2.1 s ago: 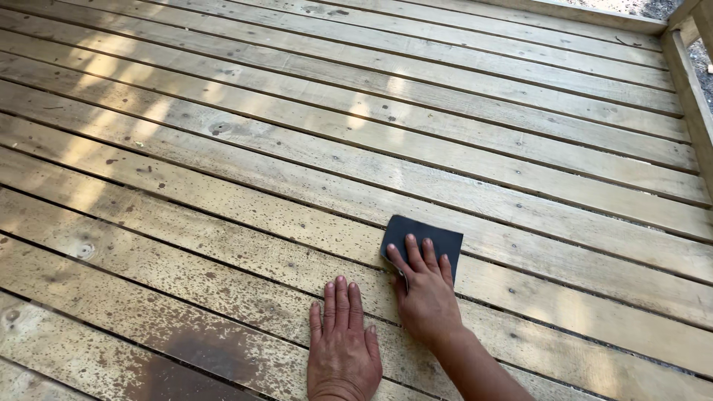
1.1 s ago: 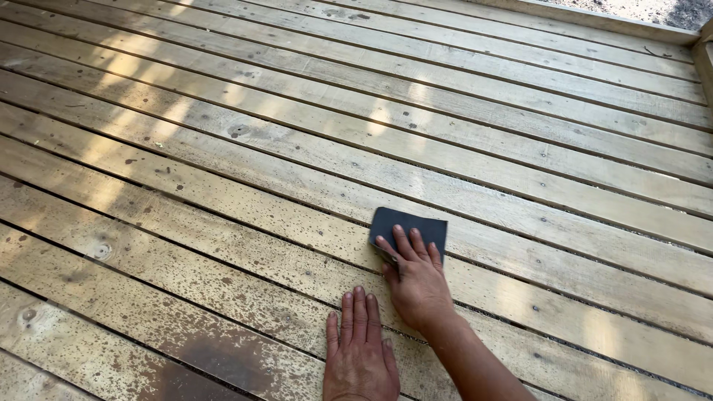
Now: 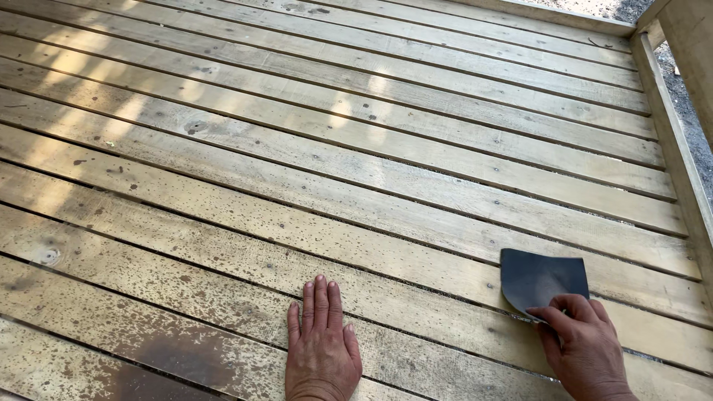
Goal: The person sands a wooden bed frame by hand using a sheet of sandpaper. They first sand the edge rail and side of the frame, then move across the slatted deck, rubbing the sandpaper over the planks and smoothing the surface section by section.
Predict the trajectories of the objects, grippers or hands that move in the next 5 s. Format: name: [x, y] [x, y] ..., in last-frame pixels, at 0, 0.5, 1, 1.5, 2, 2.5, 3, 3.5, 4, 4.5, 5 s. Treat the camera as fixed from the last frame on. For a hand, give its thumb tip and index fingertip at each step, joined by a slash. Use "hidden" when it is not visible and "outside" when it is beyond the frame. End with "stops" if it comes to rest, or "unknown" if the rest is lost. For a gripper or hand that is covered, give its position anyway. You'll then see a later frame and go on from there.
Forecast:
black sandpaper sheet: [543, 285] [404, 246] [420, 245] [422, 247] [437, 253] [453, 259] [406, 238] [438, 246] [438, 249] [447, 254] [514, 273]
left hand: [350, 323]/[328, 280] [351, 322]/[332, 283] [359, 319]/[336, 279] [361, 320]/[337, 280] [364, 322]/[339, 283] [356, 322]/[334, 279] [347, 319]/[327, 272] [343, 319]/[325, 271] stops
right hand: [536, 326]/[530, 307] [397, 282]/[387, 280] [413, 283]/[397, 276] [412, 282]/[399, 276] [428, 292]/[409, 281] [451, 297]/[431, 287] [403, 282]/[390, 273] [433, 286]/[420, 281] [431, 284]/[415, 278] [438, 287]/[425, 282] [508, 315]/[485, 300]

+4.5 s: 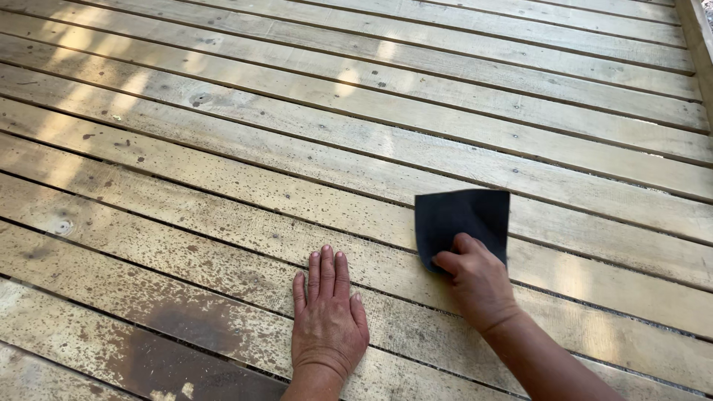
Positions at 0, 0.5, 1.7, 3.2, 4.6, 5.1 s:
black sandpaper sheet: [461, 231] [533, 250] [505, 247] [650, 289] [639, 296] [628, 304]
left hand: [356, 295]/[336, 247] [351, 295]/[332, 246] [442, 285]/[422, 238] [431, 282]/[414, 236] [629, 350]/[647, 346] [665, 350]/[663, 351]
right hand: [451, 265]/[438, 259] [525, 294]/[502, 278] [506, 294]/[493, 285] [642, 338]/[621, 322] [601, 391]/[647, 373] [560, 395]/[621, 377]

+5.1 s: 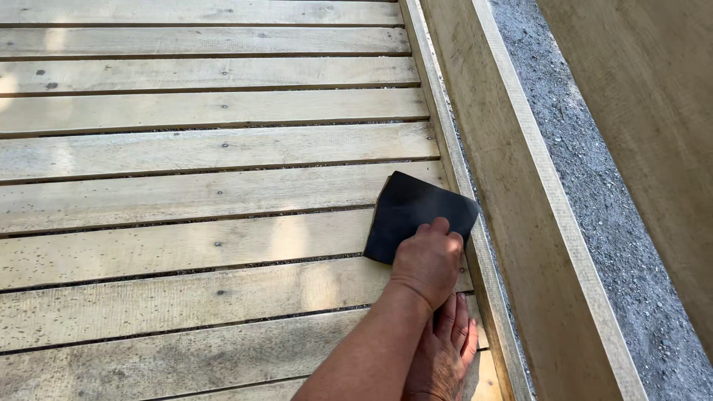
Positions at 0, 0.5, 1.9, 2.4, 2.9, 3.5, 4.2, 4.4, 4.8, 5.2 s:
black sandpaper sheet: [420, 222] [401, 225] [385, 235] [416, 235] [405, 237] [349, 237] [200, 247] [290, 235] [233, 243] [191, 250]
left hand: [451, 250]/[451, 251] [430, 266]/[432, 260] [421, 263]/[423, 259] [454, 251]/[455, 256] [438, 259]/[444, 257] [382, 258]/[390, 258] [242, 265]/[256, 254] [325, 252]/[337, 248] [277, 263]/[285, 254] [237, 269]/[249, 257]
right hand: [391, 323]/[431, 285] [392, 321]/[426, 289] [397, 322]/[432, 286] [387, 330]/[427, 284] [395, 320]/[438, 280] [405, 312]/[440, 280] [421, 305]/[448, 275] stops

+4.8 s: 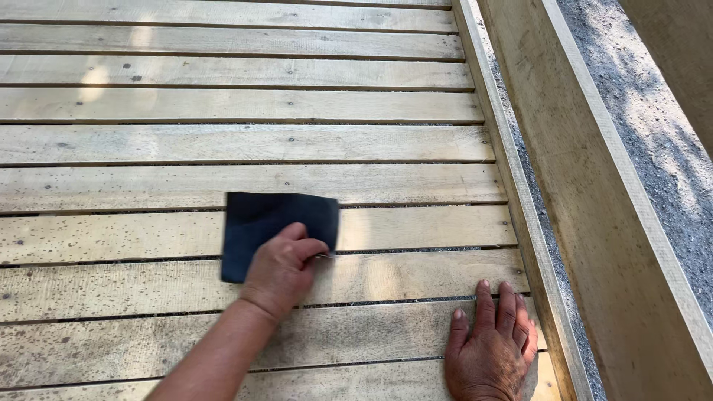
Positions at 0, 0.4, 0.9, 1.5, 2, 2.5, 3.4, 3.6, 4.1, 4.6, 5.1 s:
black sandpaper sheet: [278, 236] [240, 241] [390, 239] [363, 243] [376, 240] [384, 239] [387, 237] [386, 238] [398, 239] [408, 244] [401, 240]
left hand: [318, 258]/[326, 251] [281, 261]/[293, 251] [420, 263]/[433, 259] [395, 265]/[406, 256] [409, 254]/[416, 243] [417, 253]/[424, 241] [419, 252]/[425, 240] [419, 251]/[425, 240] [430, 264]/[441, 260] [443, 268]/[451, 266] [436, 260]/[445, 257]
right hand: [460, 311]/[487, 283] [456, 312]/[484, 284] [444, 322]/[475, 292] [430, 326]/[463, 296] [501, 285]/[505, 250] [507, 275]/[501, 250] [500, 277]/[495, 251] [484, 285]/[474, 261] [483, 329]/[489, 289] [471, 340]/[476, 294] [471, 332]/[476, 288]

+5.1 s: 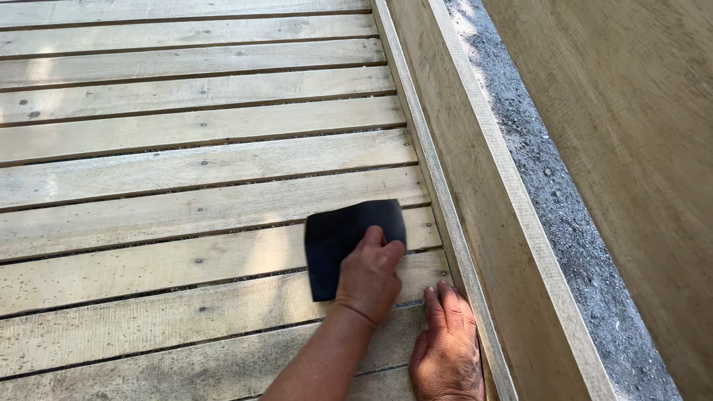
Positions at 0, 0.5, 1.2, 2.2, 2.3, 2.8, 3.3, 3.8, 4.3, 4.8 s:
black sandpaper sheet: [353, 247] [181, 265] [329, 286] [377, 273] [413, 265] [399, 265] [351, 265] [217, 285] [121, 309] [56, 323]
left hand: [390, 263]/[398, 259] [231, 275]/[237, 267] [367, 306]/[375, 300] [421, 298]/[421, 290] [449, 293]/[454, 281] [434, 294]/[441, 280] [383, 287]/[396, 281] [256, 298]/[263, 291] [170, 321]/[176, 313] [115, 333]/[122, 323]
right hand: [430, 332]/[431, 287] [439, 319]/[440, 281] [445, 315]/[447, 279] [457, 307]/[472, 269] [463, 304]/[479, 268] [456, 300]/[465, 264] [467, 289]/[474, 258] [405, 283]/[412, 252] [321, 316]/[336, 276] [340, 314]/[355, 275]

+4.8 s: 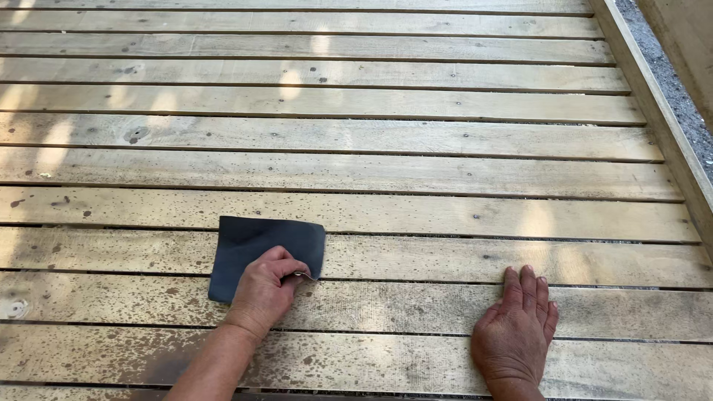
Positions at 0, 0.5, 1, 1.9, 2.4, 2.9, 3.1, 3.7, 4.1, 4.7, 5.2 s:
black sandpaper sheet: [266, 260] [307, 262] [348, 267] [409, 264] [412, 261] [388, 252] [316, 252] [284, 245] [349, 248] [255, 254] [180, 253]
left hand: [306, 278]/[311, 270] [341, 282]/[350, 277] [382, 292]/[392, 284] [437, 289]/[449, 284] [435, 289]/[449, 281] [415, 280]/[423, 271] [349, 274]/[357, 268] [317, 272]/[323, 265] [371, 271]/[380, 266] [277, 277]/[292, 272] [217, 274]/[224, 267]
right hand: [498, 302]/[514, 268] [507, 304]/[518, 272] [503, 307]/[517, 274] [498, 309]/[515, 273] [500, 306]/[516, 271] [502, 301]/[516, 266] [503, 298]/[517, 265] [520, 292]/[532, 262] [483, 303]/[509, 277] [479, 315]/[507, 290] [481, 312]/[508, 287]

